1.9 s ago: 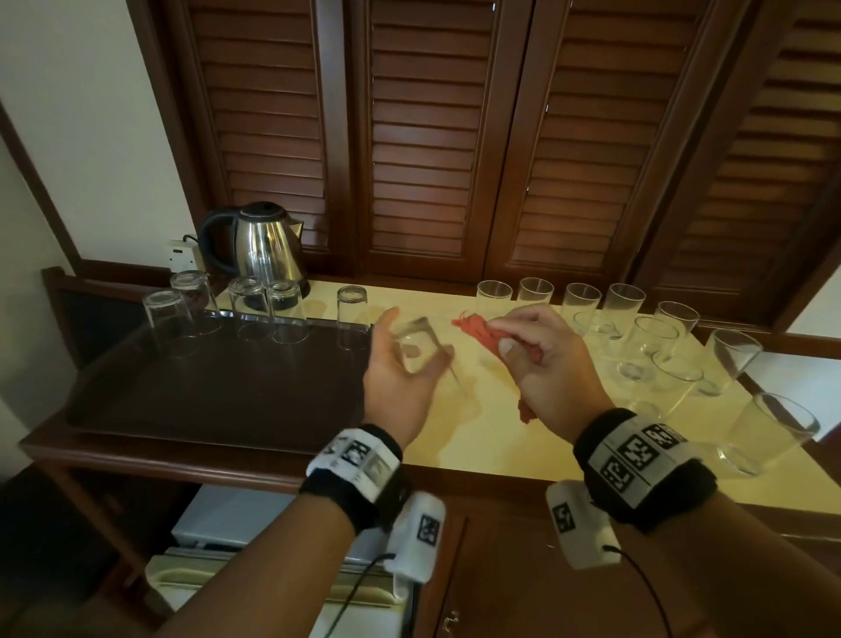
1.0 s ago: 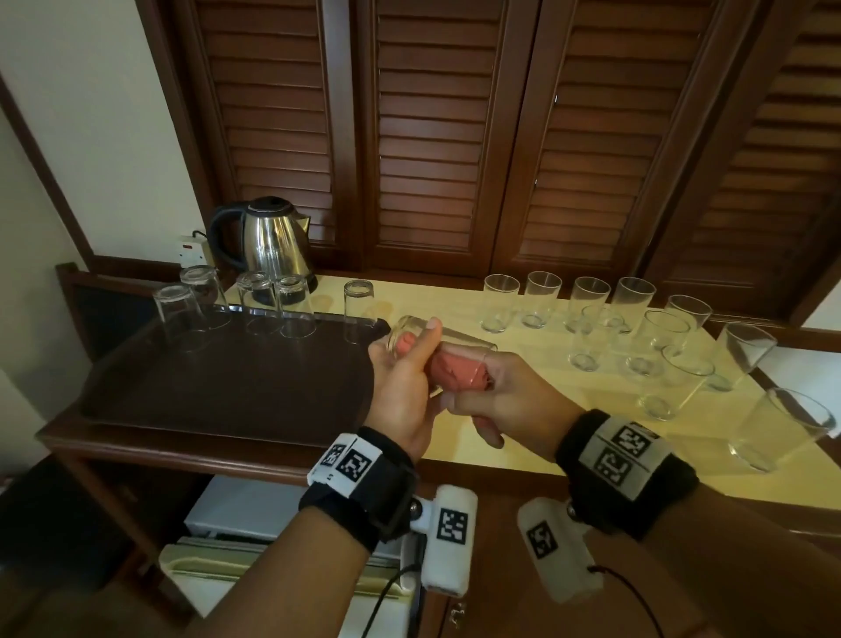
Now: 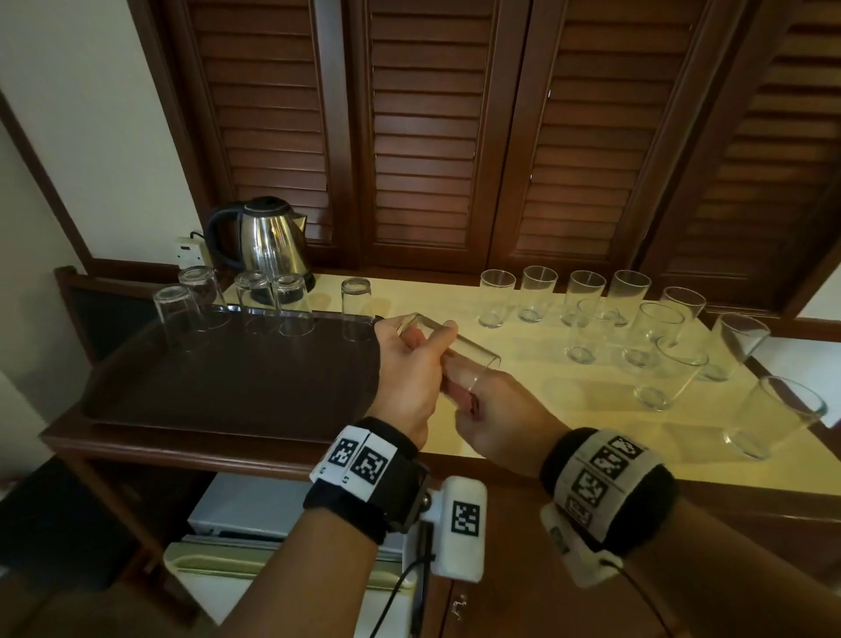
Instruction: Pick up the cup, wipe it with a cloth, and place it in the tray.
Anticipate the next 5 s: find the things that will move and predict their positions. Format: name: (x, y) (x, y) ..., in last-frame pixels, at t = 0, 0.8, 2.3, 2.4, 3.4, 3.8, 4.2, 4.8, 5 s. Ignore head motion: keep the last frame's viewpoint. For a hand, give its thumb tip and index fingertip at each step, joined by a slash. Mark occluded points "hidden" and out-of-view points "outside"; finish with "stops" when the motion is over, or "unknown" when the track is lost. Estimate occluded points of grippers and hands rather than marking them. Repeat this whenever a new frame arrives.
clear drinking glass: (448, 353) (445, 339) (454, 342) stops
red cloth: (453, 381) (452, 372) (464, 372) (466, 357) (458, 365) (462, 369) (461, 371) (467, 357) (465, 367)
left hand: (448, 323)/(419, 316) (447, 313)/(419, 302) (454, 311)/(424, 306) (455, 314)/(424, 305) (450, 308)/(426, 305) (454, 302)/(431, 300) (447, 304)/(425, 301) (454, 305)/(426, 301) (450, 310)/(424, 301)
right hand: (456, 405)/(414, 355) (447, 398)/(411, 342) (464, 397)/(413, 353) (457, 401)/(429, 339) (468, 388)/(412, 342) (469, 388)/(415, 338) (464, 391)/(411, 339) (459, 398)/(425, 336) (458, 399)/(420, 338)

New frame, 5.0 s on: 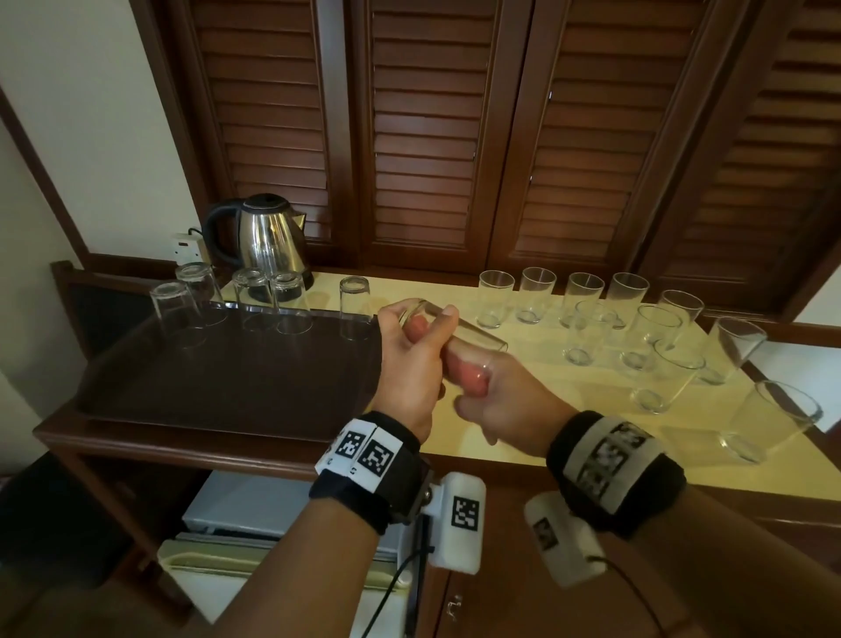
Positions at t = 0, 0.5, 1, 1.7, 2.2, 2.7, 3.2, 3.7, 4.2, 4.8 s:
clear drinking glass: (453, 337) (456, 337) (451, 342) (460, 341) (451, 353) (451, 344) (432, 345) (399, 344) (351, 354) (329, 360)
red cloth: (464, 367) (465, 357) (457, 372) (470, 366) (452, 370) (460, 362) (441, 368) (403, 378) (355, 375) (323, 392)
left hand: (449, 311)/(424, 301) (452, 312)/(426, 297) (440, 310)/(416, 303) (450, 312)/(425, 310) (449, 324)/(420, 315) (450, 319)/(423, 309) (421, 317)/(402, 311) (390, 313)/(367, 308) (352, 328)/(328, 315) (312, 321)/(310, 327)
right hand: (456, 400)/(418, 338) (453, 402)/(429, 340) (462, 398)/(408, 342) (467, 398)/(425, 336) (467, 406)/(412, 356) (450, 408)/(424, 338) (435, 409)/(402, 336) (407, 404)/(356, 354) (341, 422)/(310, 372) (325, 406)/(285, 344)

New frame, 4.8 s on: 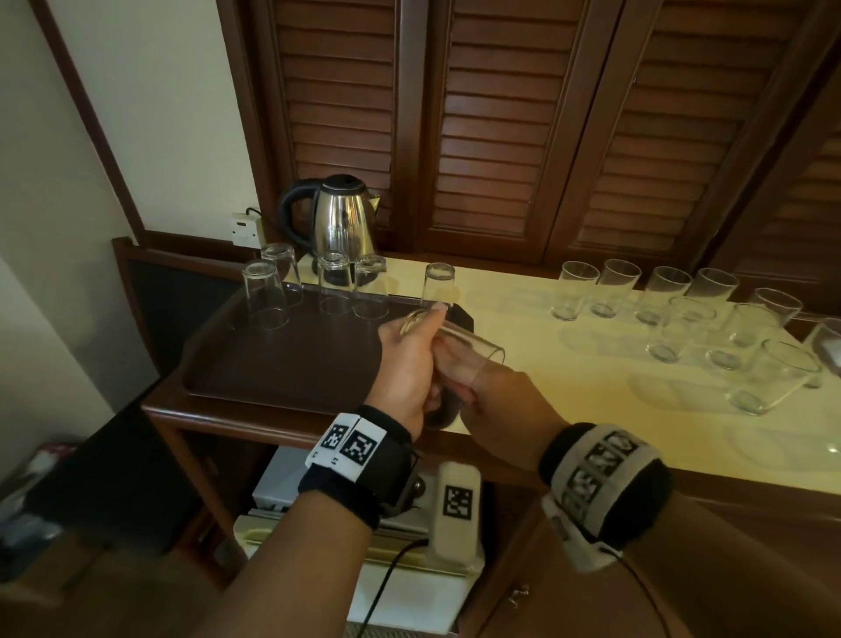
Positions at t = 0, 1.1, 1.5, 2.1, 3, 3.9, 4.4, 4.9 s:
clear drinking glass: (453, 347) (426, 352) (426, 353) hidden hidden (324, 303) stops
red cloth: (456, 380) (435, 376) (436, 377) hidden hidden hidden hidden hidden
left hand: (442, 307)/(428, 313) (412, 319)/(399, 327) (417, 322)/(419, 344) unknown
right hand: (454, 394)/(419, 329) (442, 399)/(393, 344) (435, 404)/(401, 341) unknown

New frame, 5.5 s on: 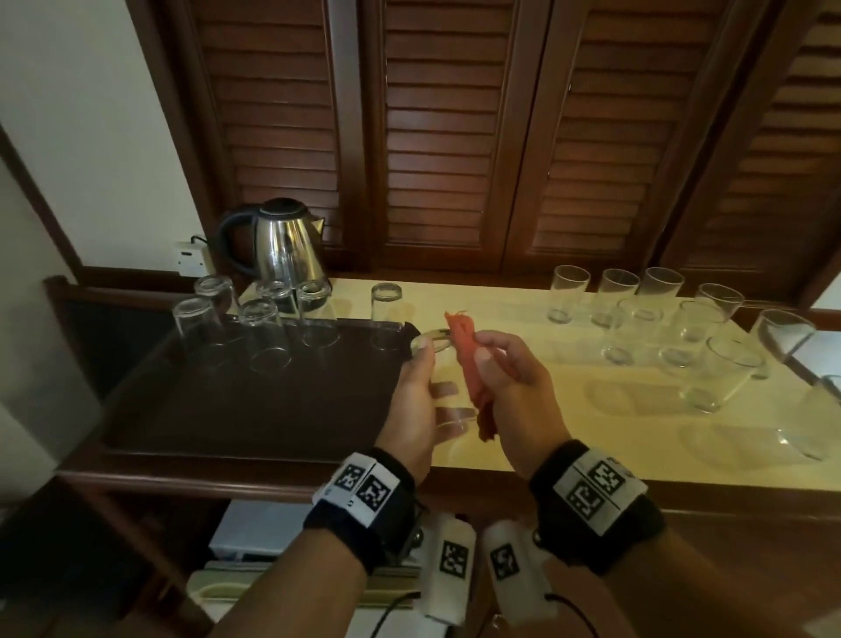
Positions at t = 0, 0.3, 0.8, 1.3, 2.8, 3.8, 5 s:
red cloth: (470, 366) (493, 320) (546, 316) (542, 338) (526, 331) (560, 309) (534, 331)
clear drinking glass: (443, 381) (468, 362) (514, 354) (507, 342) (483, 319) (520, 330) (497, 329)
left hand: (430, 336)/(452, 350) (470, 330)/(472, 334) (507, 315)/(513, 325) (502, 301)/(515, 311) (491, 278)/(509, 298) (528, 297)/(524, 313) (502, 287)/(513, 311)
right hand: (477, 354)/(470, 341) (491, 326)/(503, 285) (543, 320)/(539, 287) (544, 328)/(544, 286) (534, 328)/(533, 285) (558, 315)/(559, 273) (537, 327)/(535, 283)

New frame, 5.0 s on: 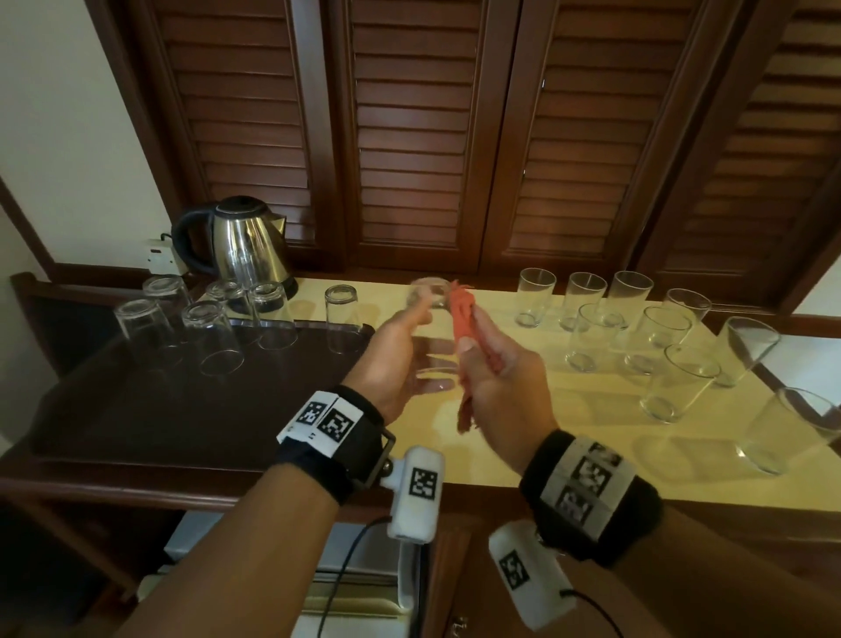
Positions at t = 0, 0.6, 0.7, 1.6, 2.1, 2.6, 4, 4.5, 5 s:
red cloth: (463, 339) (482, 337) (466, 338) (451, 338) (449, 336) (452, 342) (454, 340) (441, 341) (439, 342)
clear drinking glass: (432, 335) (450, 356) (434, 336) (422, 333) (427, 335) (420, 339) (425, 343) (416, 333) (412, 332)
left hand: (435, 292)/(453, 317) (445, 318)/(455, 333) (440, 301)/(451, 321) (410, 294)/(435, 314) (421, 286)/(449, 308) (434, 299)/(446, 317) (427, 300)/(447, 316) (414, 289)/(439, 311) (416, 295)/(435, 314)
right hand: (464, 336)/(466, 289) (481, 333)/(480, 300) (474, 334)/(472, 296) (457, 331)/(454, 293) (456, 336)/(460, 291) (460, 339)/(465, 297) (459, 329)/(469, 289) (445, 334)/(454, 291) (443, 339)/(451, 295)

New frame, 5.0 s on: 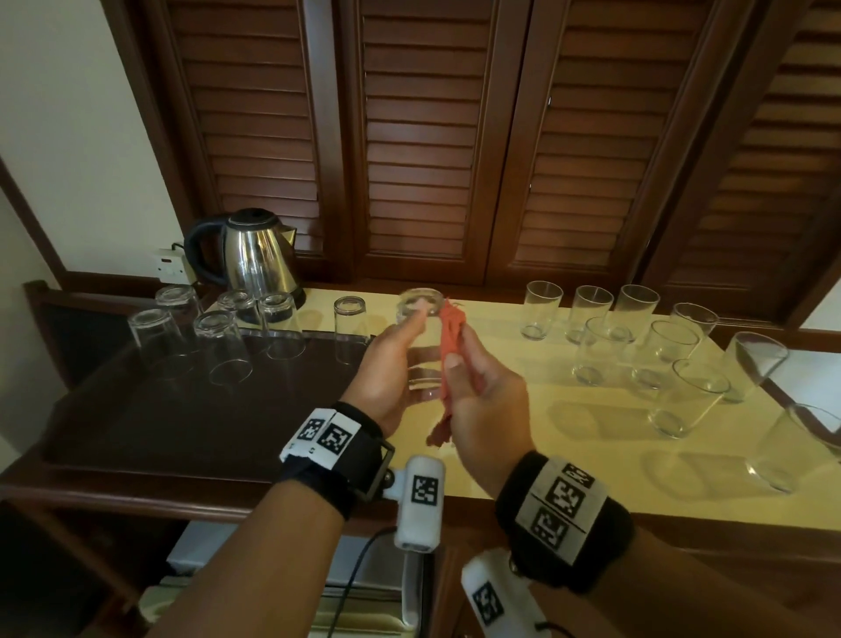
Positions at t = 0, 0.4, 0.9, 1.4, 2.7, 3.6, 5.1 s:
red cloth: (449, 355) (483, 333) (486, 347) (483, 351) (458, 367) (487, 348) (480, 354)
clear drinking glass: (422, 345) (454, 361) (457, 360) (454, 364) (428, 368) (455, 369) (451, 368)
left hand: (427, 308)/(445, 327) (446, 326)/(457, 340) (456, 326)/(465, 341) (457, 325)/(464, 342) (431, 325)/(442, 346) (459, 333)/(460, 346) (444, 328)/(455, 346)
right hand: (453, 353)/(462, 309) (484, 333)/(485, 303) (488, 337)/(493, 308) (485, 338)/(488, 306) (462, 358)/(462, 317) (487, 347)/(486, 313) (484, 348)/(490, 310)

